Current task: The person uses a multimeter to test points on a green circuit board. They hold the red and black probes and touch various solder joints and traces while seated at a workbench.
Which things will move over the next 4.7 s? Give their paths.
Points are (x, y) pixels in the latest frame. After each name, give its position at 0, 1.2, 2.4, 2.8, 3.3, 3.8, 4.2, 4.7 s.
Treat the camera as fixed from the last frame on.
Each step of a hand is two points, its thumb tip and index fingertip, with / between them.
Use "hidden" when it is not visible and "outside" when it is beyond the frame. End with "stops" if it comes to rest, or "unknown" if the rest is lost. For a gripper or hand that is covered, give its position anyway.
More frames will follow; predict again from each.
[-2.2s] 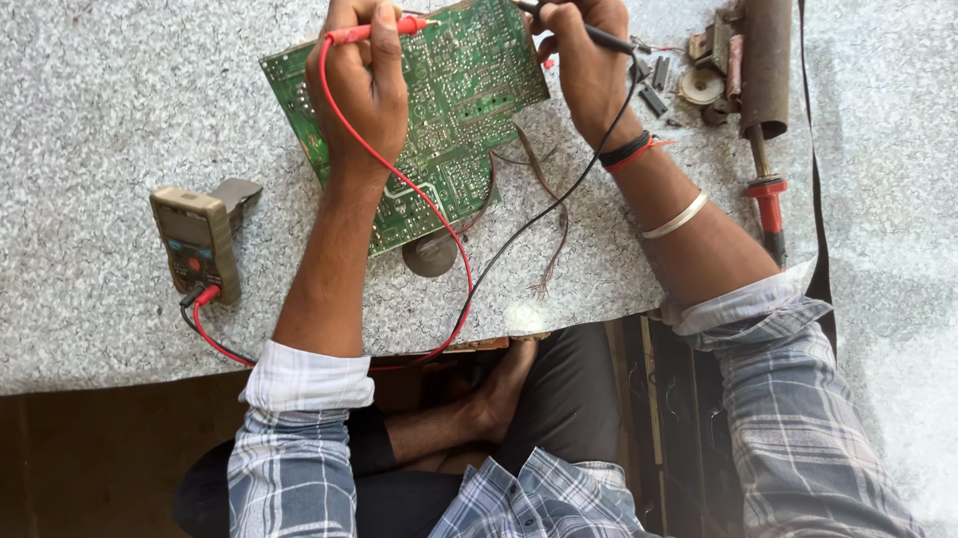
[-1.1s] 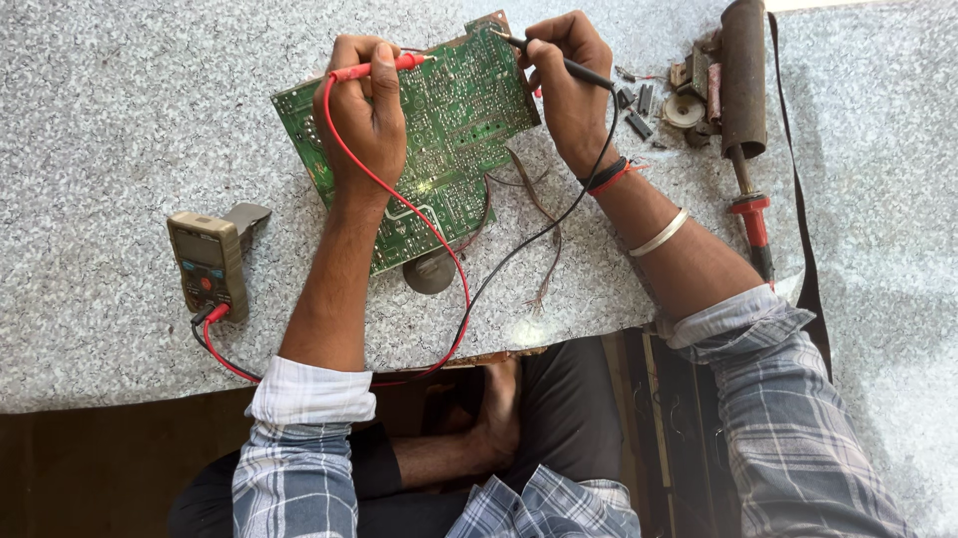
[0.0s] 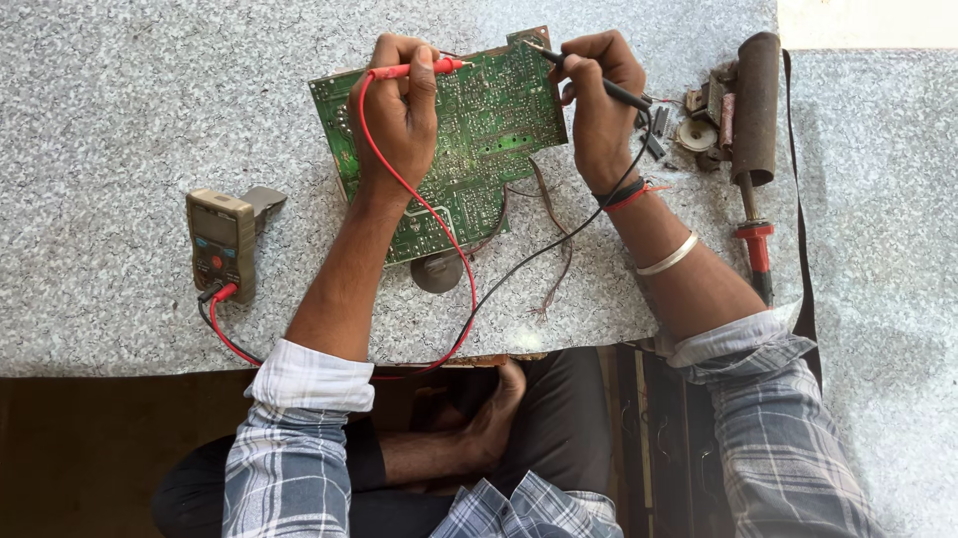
red multimeter probe: (418, 67) (423, 83) hidden (449, 94) (440, 88) (443, 79) (468, 85) (459, 81)
black multimeter probe: (593, 79) (572, 103) (577, 104) (576, 101) (571, 99) (578, 87) (570, 90) (561, 91)
left hand: (423, 50)/(430, 64) (418, 64)/(442, 88) (456, 85)/(437, 101) (452, 83)/(440, 101) (453, 70)/(442, 90) (449, 60)/(450, 89) (475, 81)/(480, 87) (469, 75)/(470, 79)
right hand: (578, 54)/(566, 56) (551, 86)/(537, 89) (555, 77)/(554, 103) (554, 72)/(546, 98) (551, 80)/(541, 81) (561, 66)/(546, 52) (554, 60)/(527, 58) (525, 74)/(518, 55)

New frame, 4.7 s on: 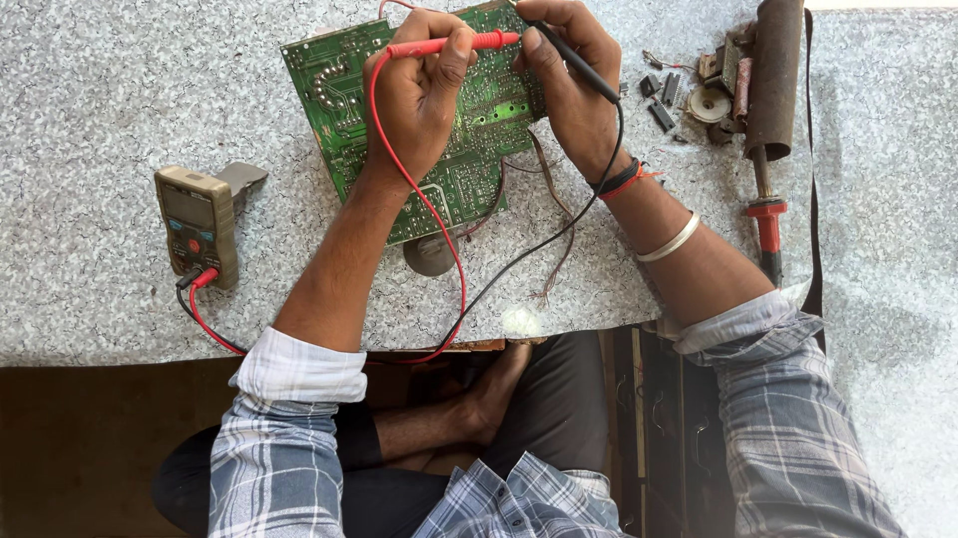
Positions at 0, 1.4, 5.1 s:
black multimeter probe: (569, 55) (561, 61) (474, 117)
green circuit board: (428, 120) (428, 118) (467, 124)
right hand: (529, 35)/(520, 12) (513, 54)/(515, 39) (441, 125)/(434, 103)

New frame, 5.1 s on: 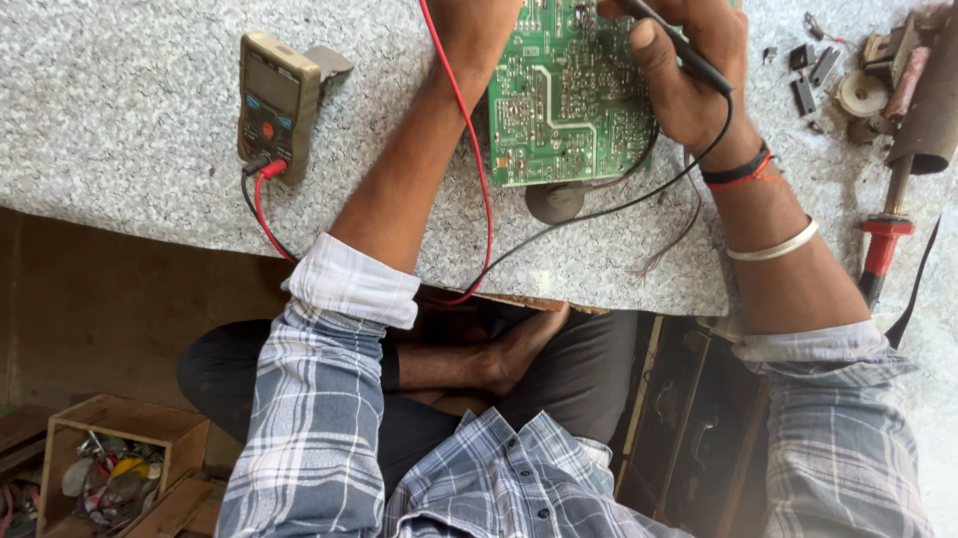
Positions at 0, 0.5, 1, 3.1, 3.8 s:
black multimeter probe: (674, 40) (674, 50) (709, 28) (692, 61) (675, 95)
right hand: (638, 41)/(618, 12) (666, 68)/(629, 34) (730, 30)/(654, 25) (651, 24)/(626, 29) (604, 72)/(617, 21)

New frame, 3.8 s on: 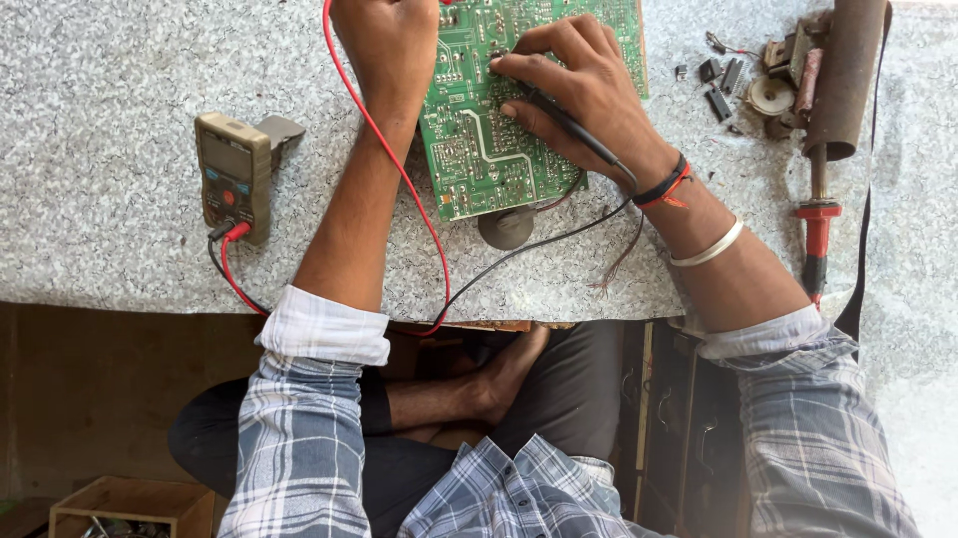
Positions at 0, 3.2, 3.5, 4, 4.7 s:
black multimeter probe: (569, 124) (550, 123) (582, 101) (576, 102) (570, 96)
right hand: (505, 113)/(506, 70) (514, 92)/(515, 78) (525, 65)/(531, 70) (520, 71)/(526, 60) (529, 78)/(531, 63)

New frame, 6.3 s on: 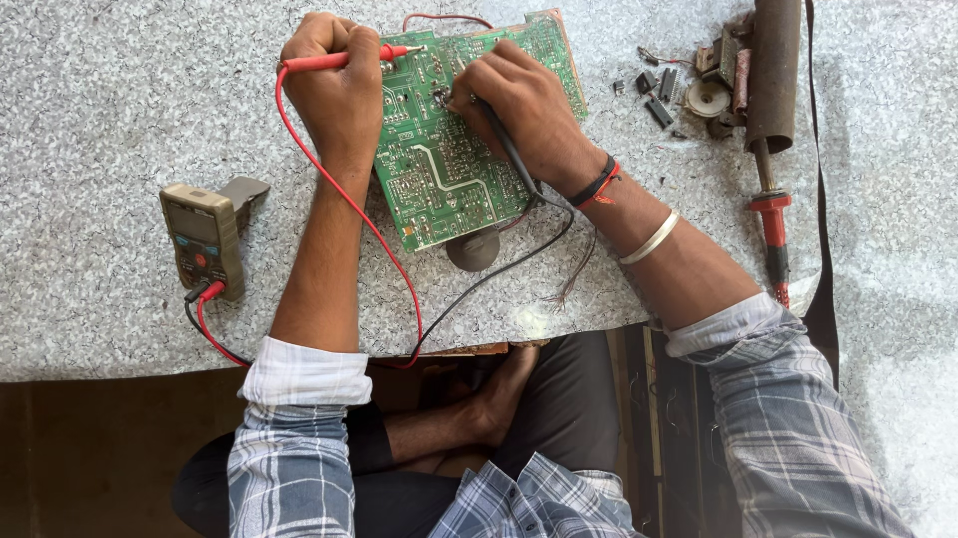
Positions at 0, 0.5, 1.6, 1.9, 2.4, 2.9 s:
black multimeter probe: (501, 138) (500, 135) (480, 145) (478, 149) (473, 151) (479, 140)
right hand: (451, 104)/(466, 99) (456, 101)/(464, 95) (453, 107)/(449, 91) (452, 105)/(451, 89) (449, 103)/(448, 87) (459, 101)/(456, 79)

